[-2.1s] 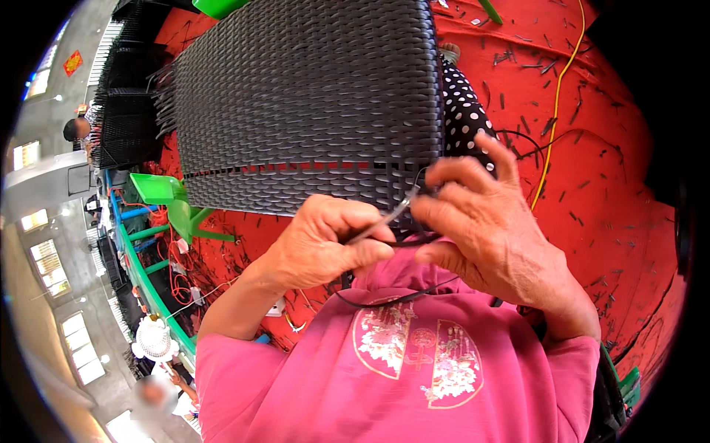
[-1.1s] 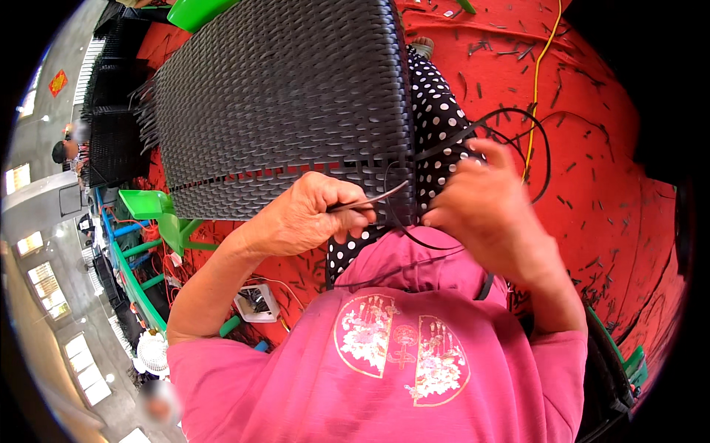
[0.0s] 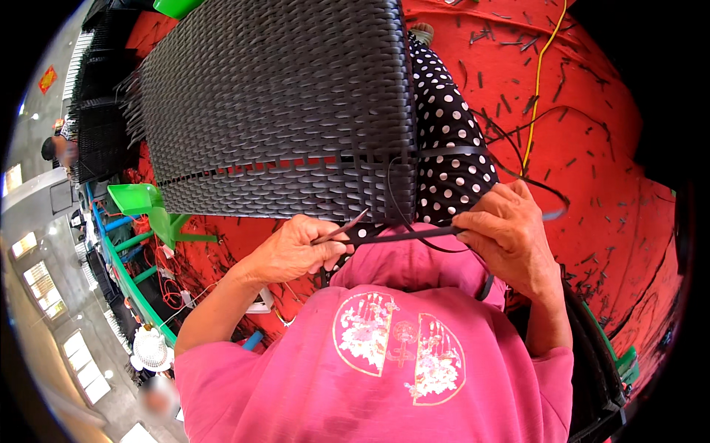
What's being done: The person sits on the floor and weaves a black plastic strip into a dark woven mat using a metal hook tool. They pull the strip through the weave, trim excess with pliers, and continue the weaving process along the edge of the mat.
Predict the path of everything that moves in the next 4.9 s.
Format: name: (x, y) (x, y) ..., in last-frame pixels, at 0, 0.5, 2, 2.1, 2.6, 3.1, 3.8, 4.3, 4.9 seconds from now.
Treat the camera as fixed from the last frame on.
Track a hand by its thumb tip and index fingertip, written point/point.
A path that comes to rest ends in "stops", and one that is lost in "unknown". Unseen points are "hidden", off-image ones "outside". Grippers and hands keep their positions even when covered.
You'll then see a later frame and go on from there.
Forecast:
flat metal weaving tool: (335, 231) (341, 252) (331, 174) (336, 177) (340, 171) (345, 165) (344, 165) (348, 163) (335, 181)
long black plastic strip: (405, 236) (390, 256) (429, 173) (435, 167) (428, 167) (425, 166) (407, 159) (406, 161) hidden
left hand: (350, 247)/(348, 259) (359, 263)/(355, 273) (315, 179)/(326, 166) (316, 181)/(327, 167) (314, 181)/(327, 168) (336, 167)/(332, 164) (338, 165)/(318, 174) (341, 163)/(324, 169) (326, 174)/(305, 175)
right hand: (463, 236)/(458, 224) (435, 266)/(422, 246) (458, 182)/(448, 166) (456, 182)/(448, 162) (453, 187)/(448, 169) (446, 182)/(441, 165) (423, 158)/(431, 162) (420, 146)/(428, 151) (396, 133)/(399, 128)

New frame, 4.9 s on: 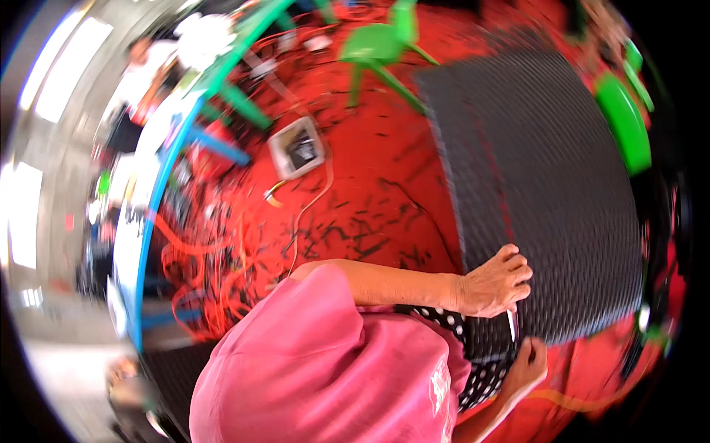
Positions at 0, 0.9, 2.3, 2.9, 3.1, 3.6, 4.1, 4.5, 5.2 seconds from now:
long black plastic strip: hidden hidden hidden hidden hidden hidden (506, 344) (506, 344) (483, 336)
yellow-handled pliers: (273, 194) (273, 194) (273, 194) (273, 194) (264, 207) (302, 220) (433, 249) (531, 389) (550, 426)
dark woven rattan panel: (538, 194) (538, 194) (545, 155) (550, 139) (545, 132) (541, 193) (540, 202) (546, 228) (546, 228)
left hand: (509, 303)/(513, 292) (293, 188)/(289, 190) (299, 218)/(300, 219) (297, 214)/(290, 213) (291, 221)/(290, 225) (298, 229)/(299, 228) (392, 262)/(413, 246) (465, 335)/(484, 334) (504, 364)/(511, 355)
right hand: (530, 341)/(531, 340) (558, 227)/(558, 236) (503, 309)/(514, 276) (512, 336)/(532, 303) (511, 326)/(530, 291) (481, 314)/(498, 281) (467, 306)/(486, 280) (503, 359)/(494, 329) (535, 376)/(527, 365)

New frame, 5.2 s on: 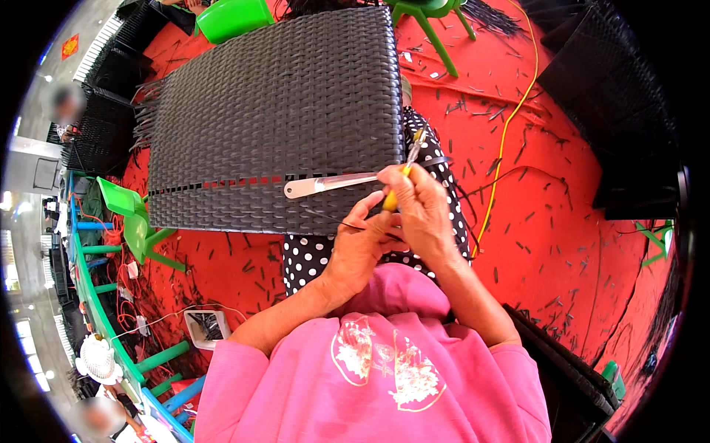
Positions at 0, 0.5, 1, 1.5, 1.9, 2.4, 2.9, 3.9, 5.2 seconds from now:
long black plastic strip: (355, 226) (330, 211) (341, 208) (370, 228) (382, 247) (383, 238) stops
yellow-handled pliers: (405, 169) (376, 200) (435, 205) (505, 218) (434, 216) (413, 229) (392, 250) (400, 248) (404, 250)
left hand: (381, 210)/(387, 193) (374, 212)/(382, 207) (363, 227)/(376, 211) (331, 203)/(355, 206) (399, 253)/(402, 274) (383, 241)/(387, 257) (379, 235)/(385, 251) (385, 242)/(390, 255) (389, 244)/(395, 255)
right hand: (400, 170)/(391, 178) (393, 211)/(402, 234) (457, 201)/(417, 191) (545, 216)/(499, 197) (408, 237)/(411, 210) (386, 242)/(391, 220) (364, 271)/(381, 240) (376, 264)/(385, 251) (377, 272)/(398, 234)

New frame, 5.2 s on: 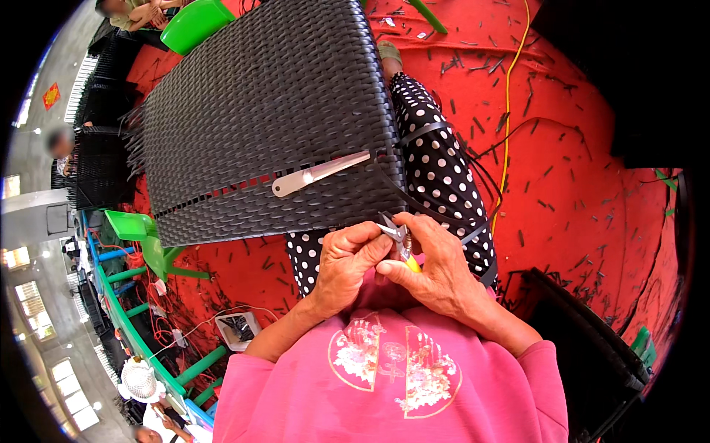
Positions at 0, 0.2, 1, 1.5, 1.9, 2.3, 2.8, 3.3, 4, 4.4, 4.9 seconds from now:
long black plastic strip: (385, 223) (383, 225) (389, 270) (389, 306) (304, 328) (315, 301) (310, 309) (248, 221) (281, 267) (320, 273) (438, 175)
yellow-handled pliers: (402, 244) (402, 244) (339, 245) (130, 366) (156, 356) (167, 331) (168, 334) (182, 359) (279, 345) (246, 339) (211, 355)
left hand: (388, 235)/(397, 245) (388, 237)/(397, 246) (373, 237)/(378, 245) (377, 324)/(362, 322) (256, 291)/(283, 296) (280, 280)/(288, 264) (260, 274)/(262, 263) (210, 307)/(191, 307) (281, 339)/(280, 339) (249, 319)/(244, 323) (264, 249)/(260, 244)
right hand: (379, 268)/(399, 220) (379, 269)/(397, 228) (374, 219)/(371, 201) (274, 187)/(270, 182) (251, 286)/(239, 277) (234, 245)/(243, 249) (244, 257)/(233, 248) (210, 200)/(214, 198) (224, 232)/(231, 234) (268, 240)/(274, 244) (444, 188)/(437, 189)

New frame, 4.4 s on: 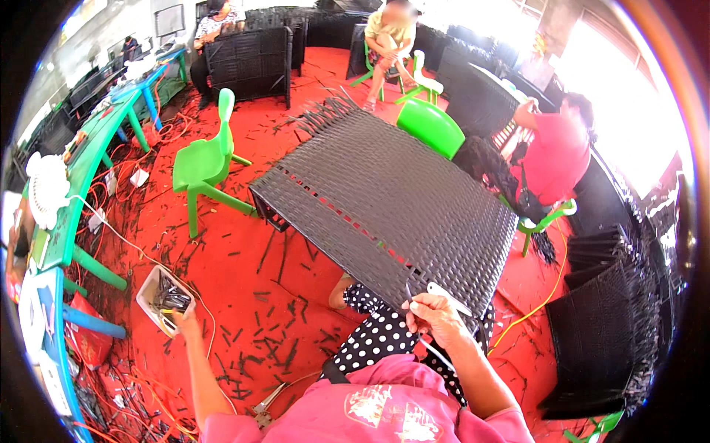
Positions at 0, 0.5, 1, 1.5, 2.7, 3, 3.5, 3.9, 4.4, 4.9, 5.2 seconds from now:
long black plastic strip: (427, 344) (515, 332) (482, 330) (480, 321) (471, 359) (450, 361) (448, 360) (447, 360) (446, 360) (449, 336) (476, 340)
left hand: (188, 308)/(178, 305) (372, 303)/(377, 298) (420, 289)/(413, 286) (417, 282)/(414, 284) (408, 282)/(404, 282) stops
right hand: (413, 304)/(404, 309) (515, 337)/(511, 337) (487, 338)/(486, 336) (484, 325)/(481, 330) (467, 350)/(475, 343) (453, 358)/(458, 350) (450, 357)/(456, 348) (449, 357)/(454, 349) (447, 355)/(453, 345) (440, 353)/(453, 332) (476, 349)/(480, 343)

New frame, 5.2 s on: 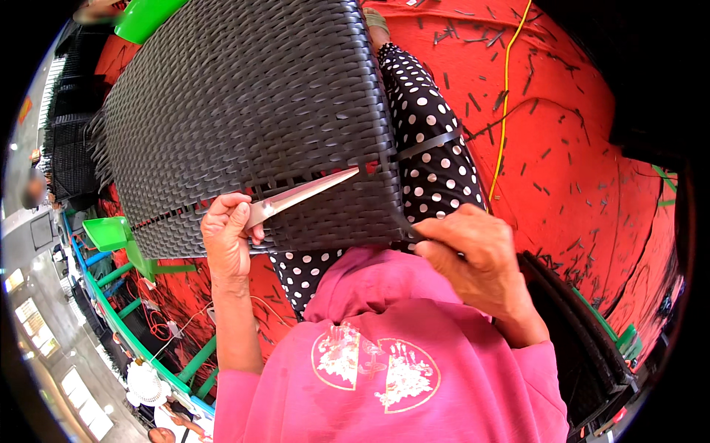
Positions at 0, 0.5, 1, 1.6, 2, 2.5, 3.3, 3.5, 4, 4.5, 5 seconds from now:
flat metal weaving tool: (296, 195) (271, 201) (272, 207) (285, 219) (395, 281) (484, 268) (369, 160) (356, 150) (351, 289) (481, 239) (548, 166)
long black plastic strip: (408, 229) (349, 231) (326, 200) (334, 219) (330, 232) (358, 197) (319, 191) (290, 183) (372, 352) (372, 258) hidden
left hand: (243, 203)/(246, 200) (215, 219)/(219, 215) (214, 226)/(218, 221) (213, 242)/(218, 223) (317, 271)/(322, 260) (365, 208)/(350, 195) (288, 209)/(294, 205) (234, 198)/(236, 196) (321, 305)/(328, 307) (236, 277)/(241, 262) (231, 313)/(233, 305)
right hand: (419, 249)/(422, 232) (364, 265)/(357, 240) (345, 249)/(323, 210) (330, 273)/(338, 229) (367, 293)/(354, 259) (477, 277)/(429, 283) (367, 173)/(376, 171) (356, 169)/(371, 170) (352, 298)/(353, 287) (430, 261)/(452, 254) (527, 189)/(518, 187)

